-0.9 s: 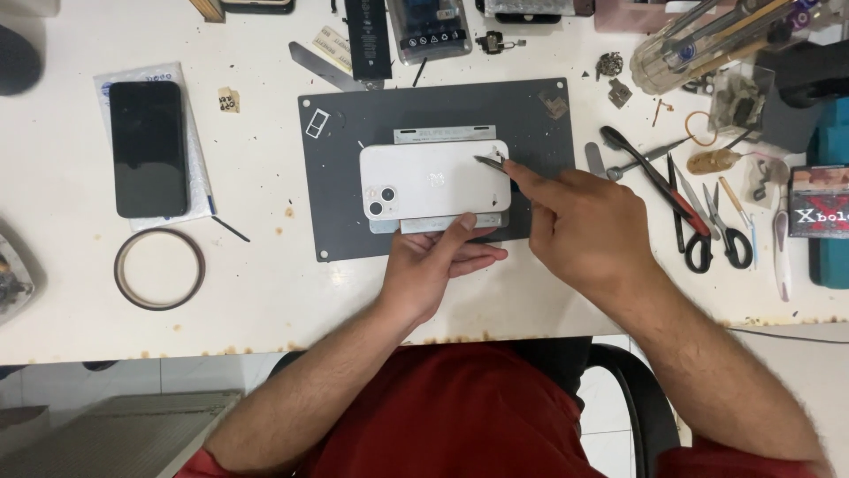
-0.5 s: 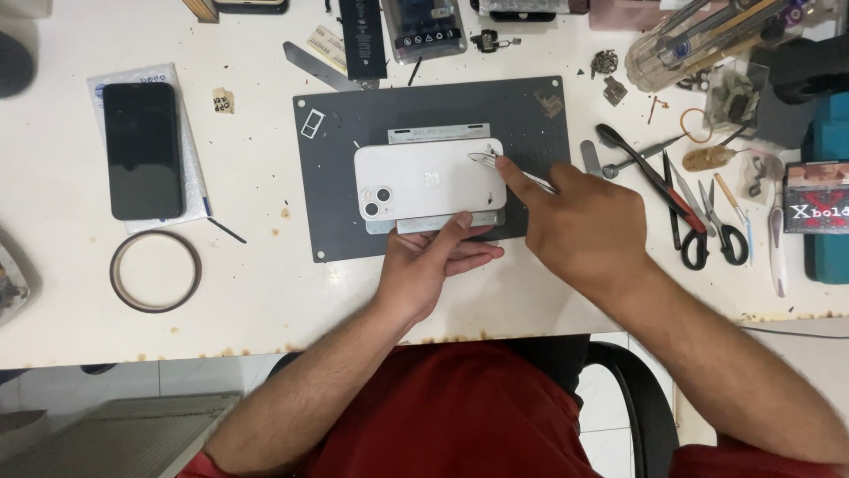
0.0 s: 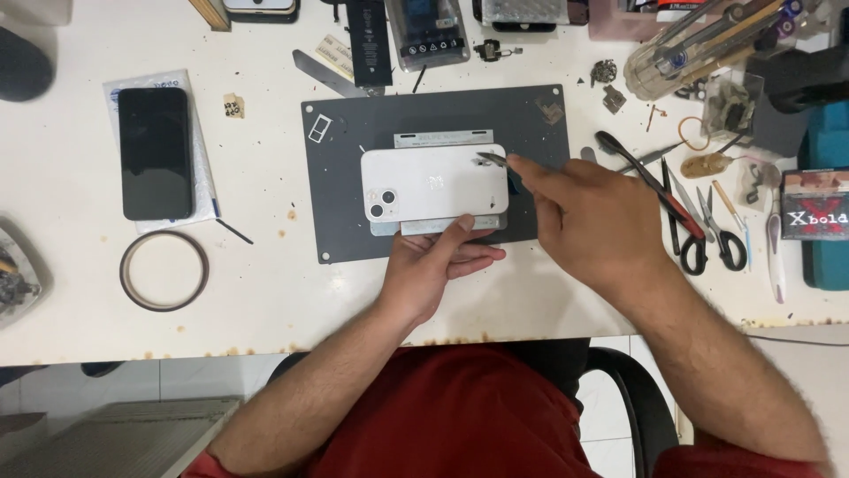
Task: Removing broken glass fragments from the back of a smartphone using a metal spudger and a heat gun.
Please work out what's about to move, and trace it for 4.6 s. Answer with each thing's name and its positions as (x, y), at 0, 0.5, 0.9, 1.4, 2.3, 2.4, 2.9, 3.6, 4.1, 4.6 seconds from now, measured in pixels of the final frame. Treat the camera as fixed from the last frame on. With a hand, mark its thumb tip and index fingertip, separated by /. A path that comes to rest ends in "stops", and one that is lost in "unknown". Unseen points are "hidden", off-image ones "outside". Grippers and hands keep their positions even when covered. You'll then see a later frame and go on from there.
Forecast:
metal scalpel-like spudger: (504, 162) (530, 174) (593, 174) (613, 229) hidden hidden hidden hidden hidden hidden
small amber dropper bottle: (704, 165) (704, 165) (704, 165) (704, 165) (574, 156) (544, 154) (521, 157) (515, 158) stops
left hand: (472, 221)/(482, 230) (474, 216)/(483, 230) (469, 232)/(485, 244) (451, 294)/(450, 288) (454, 276)/(445, 229) stops
right hand: (543, 185)/(522, 170) (542, 192)/(518, 172) (605, 193)/(600, 176) (625, 239)/(631, 221) (558, 175)/(595, 111) (527, 175)/(565, 124) (520, 156)/(512, 139) (504, 154)/(499, 140) (506, 156)/(503, 143) (528, 146)/(517, 135)

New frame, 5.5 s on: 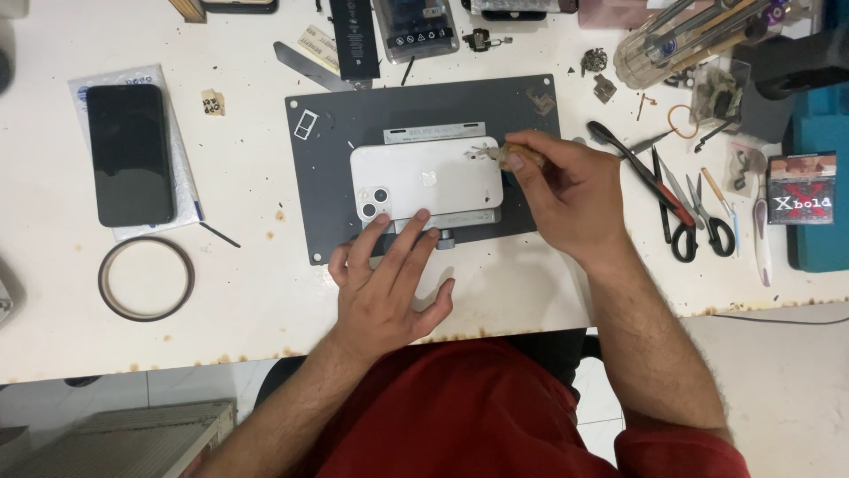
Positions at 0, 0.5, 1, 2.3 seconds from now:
small amber dropper bottle: (516, 157) (513, 156) (515, 158) (735, 145)
left hand: (447, 276)/(440, 235) (447, 276)/(439, 235) (448, 275)/(439, 234) (440, 284)/(441, 274)
right hand: (511, 154)/(507, 142) (508, 154)/(505, 140) (508, 157)/(504, 143) (727, 144)/(751, 133)

